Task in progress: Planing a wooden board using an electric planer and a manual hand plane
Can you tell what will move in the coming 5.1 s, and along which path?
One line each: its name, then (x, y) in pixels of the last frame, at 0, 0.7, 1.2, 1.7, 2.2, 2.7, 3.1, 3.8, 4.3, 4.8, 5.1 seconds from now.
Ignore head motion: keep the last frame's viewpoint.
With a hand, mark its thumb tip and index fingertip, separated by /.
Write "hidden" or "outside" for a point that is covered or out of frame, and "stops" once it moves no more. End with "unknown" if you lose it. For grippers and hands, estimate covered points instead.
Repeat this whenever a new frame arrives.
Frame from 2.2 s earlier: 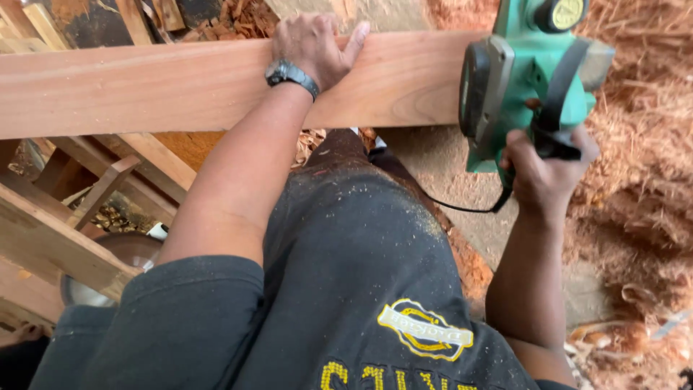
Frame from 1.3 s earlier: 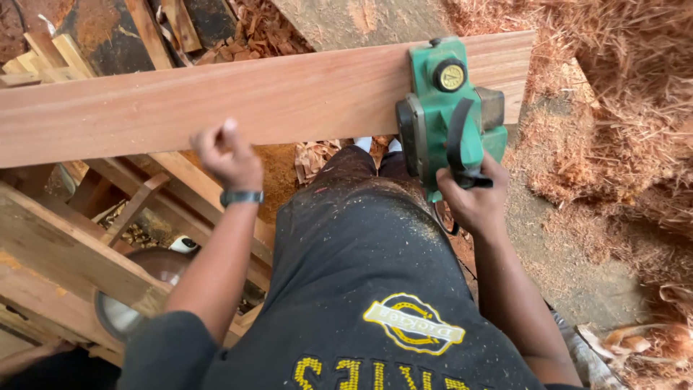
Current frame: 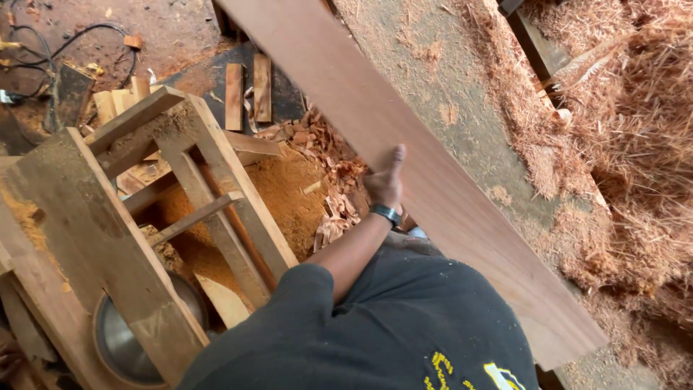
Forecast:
green electric planer: hidden hidden hidden outside outside outside outside outside outside (562, 381) (547, 357)
long wooden board: (395, 141) (477, 225) (482, 211) (493, 223) outside stops
left hand: (404, 153)/(392, 159) (496, 256)/(476, 260) (458, 208)/(457, 211) (457, 195)/(434, 189) outside outside (478, 370)/(476, 372) (415, 385)/(406, 378) (414, 387)/(409, 382) (417, 379)/(411, 376) (412, 372)/(409, 371)

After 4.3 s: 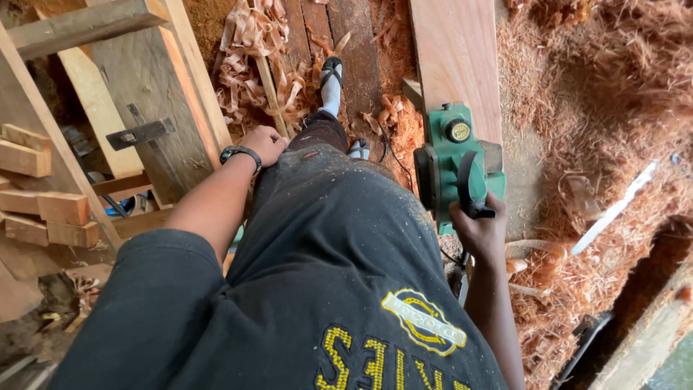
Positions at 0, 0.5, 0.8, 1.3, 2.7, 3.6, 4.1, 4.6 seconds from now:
green electric planer: (457, 168) (451, 116) (445, 80) (434, 18) outside outside outside outside
left hand: (287, 141)/(284, 144) (291, 131)/(288, 137) (289, 125)/(287, 133) (286, 107)/(286, 116) (269, 2)/(271, 18) outside outside (253, 10)/(253, 23)
right hand: (457, 207)/(462, 209) (454, 152)/(451, 140) (449, 115)/(446, 98) (438, 49)/(432, 28) outside outside unknown

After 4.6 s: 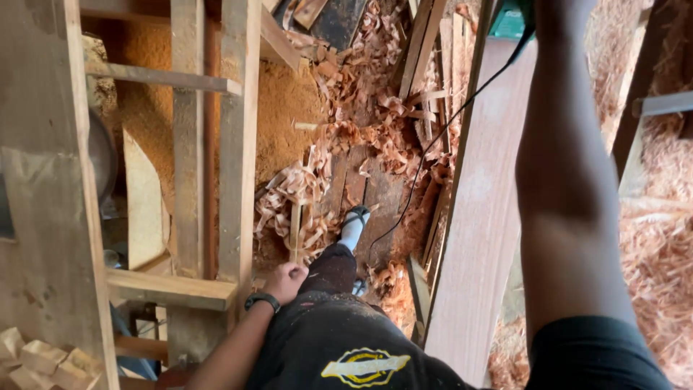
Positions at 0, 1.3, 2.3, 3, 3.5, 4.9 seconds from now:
green electric planer: (509, 16) outside outside outside outside (529, 170)
left hand: (308, 274)/(304, 275) (356, 359)/(345, 347) (340, 361)/(331, 352) (336, 330)/(329, 321) (340, 312)/(332, 306) (357, 253)/(348, 252)
right hand: (551, 17)/(578, 20) outside outside outside outside (583, 160)/(558, 168)

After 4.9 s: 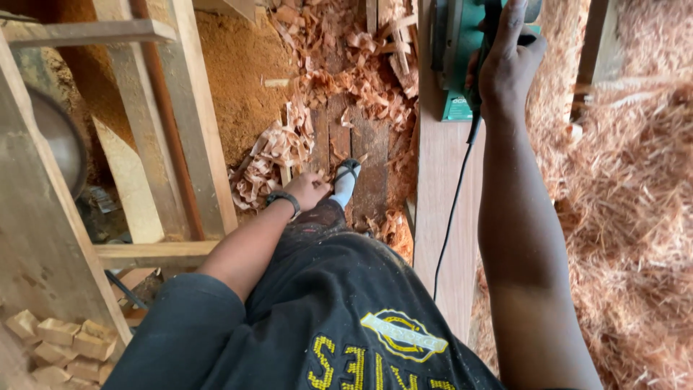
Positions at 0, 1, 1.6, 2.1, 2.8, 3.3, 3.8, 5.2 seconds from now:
green electric planer: (471, 38) outside (514, 47) outside outside outside outside (487, 268)
long wooden board: (446, 163) (446, 163) (446, 163) (446, 163) (416, 220) (412, 221) (417, 225) (412, 227)
left hand: (330, 185)/(324, 186) (296, 211)/(293, 218) (317, 222)/(315, 225) (388, 248)/(368, 255) (424, 293)/(400, 290) (425, 294)/(402, 291) (424, 294)/(399, 289) (421, 293)/(411, 285)
right hand: (520, 3)/(505, 31) outside (586, 50)/(556, 104) outside outside outside outside (497, 275)/(477, 293)

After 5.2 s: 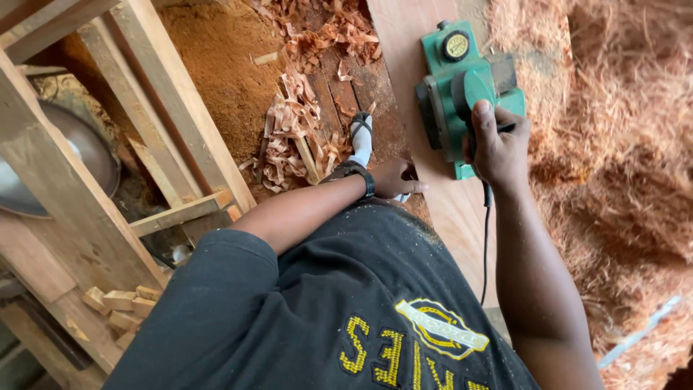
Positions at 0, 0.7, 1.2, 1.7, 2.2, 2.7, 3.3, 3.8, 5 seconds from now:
green electric planer: (468, 100) outside outside outside outside outside (532, 379) (514, 386) (514, 300)
long wooden board: (422, 141) (407, 34) outside outside outside outside (401, 36) (454, 144) (450, 162)
left hand: (427, 184)/(418, 184) outside/(367, 22) outside outside outside outside outside (437, 169)/(417, 170) (432, 169)/(407, 177)
right hand: (479, 101)/(469, 140) outside outside outside outside (552, 31)/(628, 28) outside outside (496, 336)/(503, 321)

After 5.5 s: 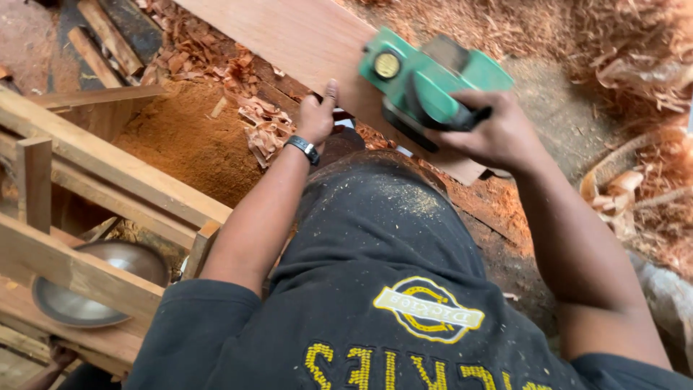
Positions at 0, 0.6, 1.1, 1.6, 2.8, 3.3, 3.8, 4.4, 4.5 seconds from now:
green electric planer: (431, 89) (638, 209) (516, 184) (482, 151) (508, 202) (484, 179) (423, 143) (259, 44) (247, 30)
long wooden board: (309, 43) (382, 79) (405, 116) (324, 109) (347, 94) (330, 96) (263, 66) stops
left hand: (334, 85)/(338, 91) (330, 78)/(322, 103) (331, 78)/(328, 101) (298, 82)/(315, 94) (268, 61)/(279, 71) (267, 61)/(278, 71) (245, 73)/(281, 77) (235, 118)/(267, 118) (238, 110)/(270, 115)
right hand: (433, 147)/(438, 111) (663, 284)/(644, 270) (535, 223)/(533, 211) (504, 186)/(506, 196) (524, 246)/(528, 226) (499, 227)/(501, 211) (434, 182)/(436, 175) (248, 67)/(278, 86) (239, 60)/(277, 79)

